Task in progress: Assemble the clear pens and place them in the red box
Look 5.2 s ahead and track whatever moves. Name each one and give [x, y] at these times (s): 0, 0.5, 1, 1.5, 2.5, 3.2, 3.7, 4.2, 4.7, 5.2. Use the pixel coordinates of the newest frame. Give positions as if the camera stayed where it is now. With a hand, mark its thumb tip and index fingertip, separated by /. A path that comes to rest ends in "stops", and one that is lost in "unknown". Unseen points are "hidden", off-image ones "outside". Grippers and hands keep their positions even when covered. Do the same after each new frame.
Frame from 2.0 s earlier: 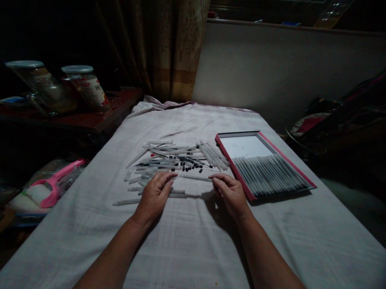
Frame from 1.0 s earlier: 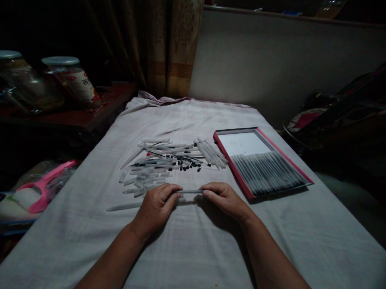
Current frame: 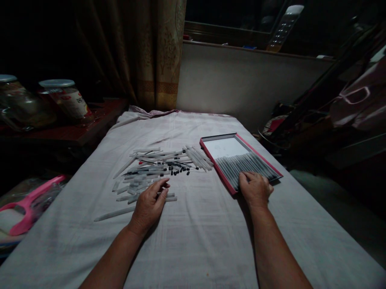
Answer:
clear pen: hidden hidden hidden [169, 189] [158, 178] [162, 181] [166, 185] [163, 178] [168, 183] [169, 183]
black ink refill: hidden hidden hidden hidden [185, 161] [178, 178] [177, 182] hidden hidden hidden
left hand: [165, 189]/[169, 180] [159, 185]/[162, 178] [157, 184]/[162, 179] [165, 188]/[168, 181] [154, 184]/[159, 177] [154, 186]/[161, 179] [156, 190]/[166, 181] [156, 185]/[161, 177] [158, 188]/[166, 180] [158, 189]/[166, 180]
right hand: [242, 174]/[239, 174] [210, 168]/[206, 167] [186, 161]/[184, 163] [175, 188]/[170, 189] [186, 168]/[182, 157] [188, 174]/[182, 179] [182, 179]/[176, 183] [189, 176]/[186, 174] [181, 178]/[183, 179] [183, 178]/[186, 179]

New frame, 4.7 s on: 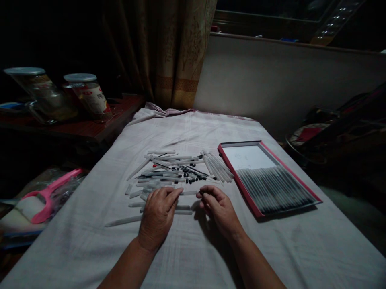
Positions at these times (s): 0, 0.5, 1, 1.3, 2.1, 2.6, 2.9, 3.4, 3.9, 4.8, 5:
clear pen: [184, 193] [185, 193] [186, 194] [185, 194] [186, 194] [187, 195] [187, 196] [188, 196] [188, 198] [196, 205] [199, 206]
left hand: [173, 198]/[182, 189] [173, 199]/[182, 190] [175, 199]/[183, 191] [175, 199]/[182, 191] [175, 199]/[183, 191] [174, 200]/[184, 193] [176, 201]/[184, 193] [176, 201]/[184, 193] [178, 203]/[186, 196] [187, 210]/[195, 203] [188, 211]/[196, 204]
right hand: [201, 192]/[200, 191] [203, 192]/[204, 191] [202, 194]/[202, 192] [203, 192]/[202, 190] [199, 198]/[199, 195] [201, 198]/[198, 200] [201, 199]/[199, 201] [201, 200]/[198, 201] [201, 201]/[199, 198] [208, 208]/[205, 210] [211, 207]/[210, 219]

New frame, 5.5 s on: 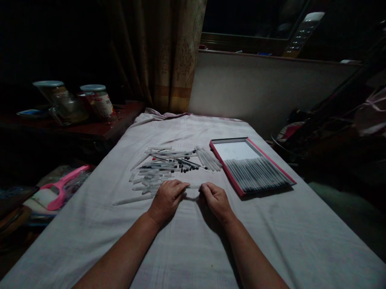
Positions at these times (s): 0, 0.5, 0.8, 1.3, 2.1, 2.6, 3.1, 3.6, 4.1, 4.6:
clear pen: [194, 186] [202, 176] [204, 176] [197, 186] [192, 195] [192, 197] [254, 170] [251, 170] hidden hidden
clear pen cap: hidden hidden hidden [179, 187] [182, 194] [184, 196] hidden hidden hidden hidden
left hand: [185, 192]/[189, 186] [167, 174]/[169, 174] [170, 172]/[171, 172] [176, 190]/[179, 187] [179, 196]/[183, 194] [181, 198]/[185, 195] [171, 183]/[173, 175] [152, 174]/[154, 173] [161, 177]/[160, 184] [162, 178]/[163, 184]
right hand: [201, 185]/[200, 194] [212, 177]/[211, 178] [214, 177]/[213, 178] [212, 181]/[210, 184] [201, 199]/[197, 200] [200, 198]/[197, 203] [257, 172]/[255, 173] [251, 171]/[249, 171] [203, 167]/[201, 167] [207, 164]/[207, 163]

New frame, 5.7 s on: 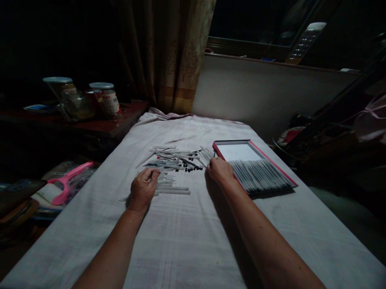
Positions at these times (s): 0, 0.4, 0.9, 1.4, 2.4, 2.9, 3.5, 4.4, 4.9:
clear pen: [206, 157] [191, 181] [173, 175] [176, 180] [184, 185] [184, 186] stops
black ink refill: [214, 155] [196, 175] [201, 180] [200, 181] hidden hidden hidden hidden hidden
left hand: [157, 170]/[159, 173] [178, 184]/[182, 176] [165, 178]/[167, 176] [169, 182]/[171, 179] [180, 188]/[182, 186] [180, 188]/[181, 187] [181, 189]/[182, 188] stops
right hand: [208, 164]/[210, 164] [195, 189]/[194, 189] [215, 182]/[211, 182] [214, 183]/[210, 182] [199, 185]/[194, 181] [196, 185]/[192, 184] [199, 187]/[197, 187] stops

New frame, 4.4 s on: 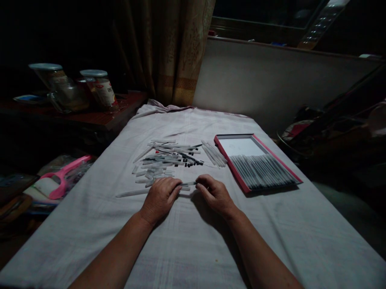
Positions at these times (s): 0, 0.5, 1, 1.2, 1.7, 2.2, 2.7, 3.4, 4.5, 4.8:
clear pen: [184, 184] [185, 184] [186, 185] [189, 182] [200, 173] [199, 173] [194, 183] [215, 166] hidden hidden
clear pen cap: hidden hidden hidden hidden hidden [176, 169] [183, 182] [203, 163] hidden hidden
left hand: [180, 187]/[182, 185] [180, 187]/[182, 186] [183, 189]/[185, 187] [180, 185]/[181, 183] [168, 174]/[170, 173] [172, 174]/[175, 170] [180, 185]/[183, 183] [182, 185]/[184, 176] [157, 167]/[160, 167] [156, 167]/[158, 171]
right hand: [198, 185]/[195, 184] [199, 185]/[196, 183] [195, 187]/[191, 184] [201, 183]/[197, 185] [212, 173]/[212, 177] [214, 173]/[212, 176] [206, 185]/[202, 183] [220, 177]/[216, 177] [223, 161]/[219, 160] [181, 166]/[181, 164]

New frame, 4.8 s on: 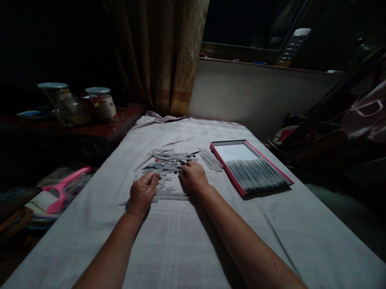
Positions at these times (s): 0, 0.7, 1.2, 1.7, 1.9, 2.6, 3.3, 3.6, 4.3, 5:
clear pen: hidden [169, 181] [166, 177] [170, 180] [170, 180] [173, 180] [179, 185] [182, 187] stops
black ink refill: hidden [185, 165] [182, 171] [195, 178] [196, 177] hidden hidden hidden hidden hidden
black pen end plug: hidden hidden hidden hidden hidden [186, 176] [190, 184] stops
left hand: [157, 175]/[159, 179] [170, 184]/[171, 182] [163, 181]/[166, 178] [166, 183]/[168, 179] [166, 182]/[168, 180] [169, 183]/[171, 180] [175, 188]/[178, 186] [177, 190]/[180, 188] stops
right hand: [180, 173]/[180, 171] [185, 172]/[182, 172] [192, 173]/[190, 175] [207, 175]/[206, 177] [209, 175]/[208, 176] [187, 175]/[188, 175] [192, 187]/[190, 185] [194, 184]/[194, 195] [194, 188]/[192, 191] [193, 189]/[192, 192]

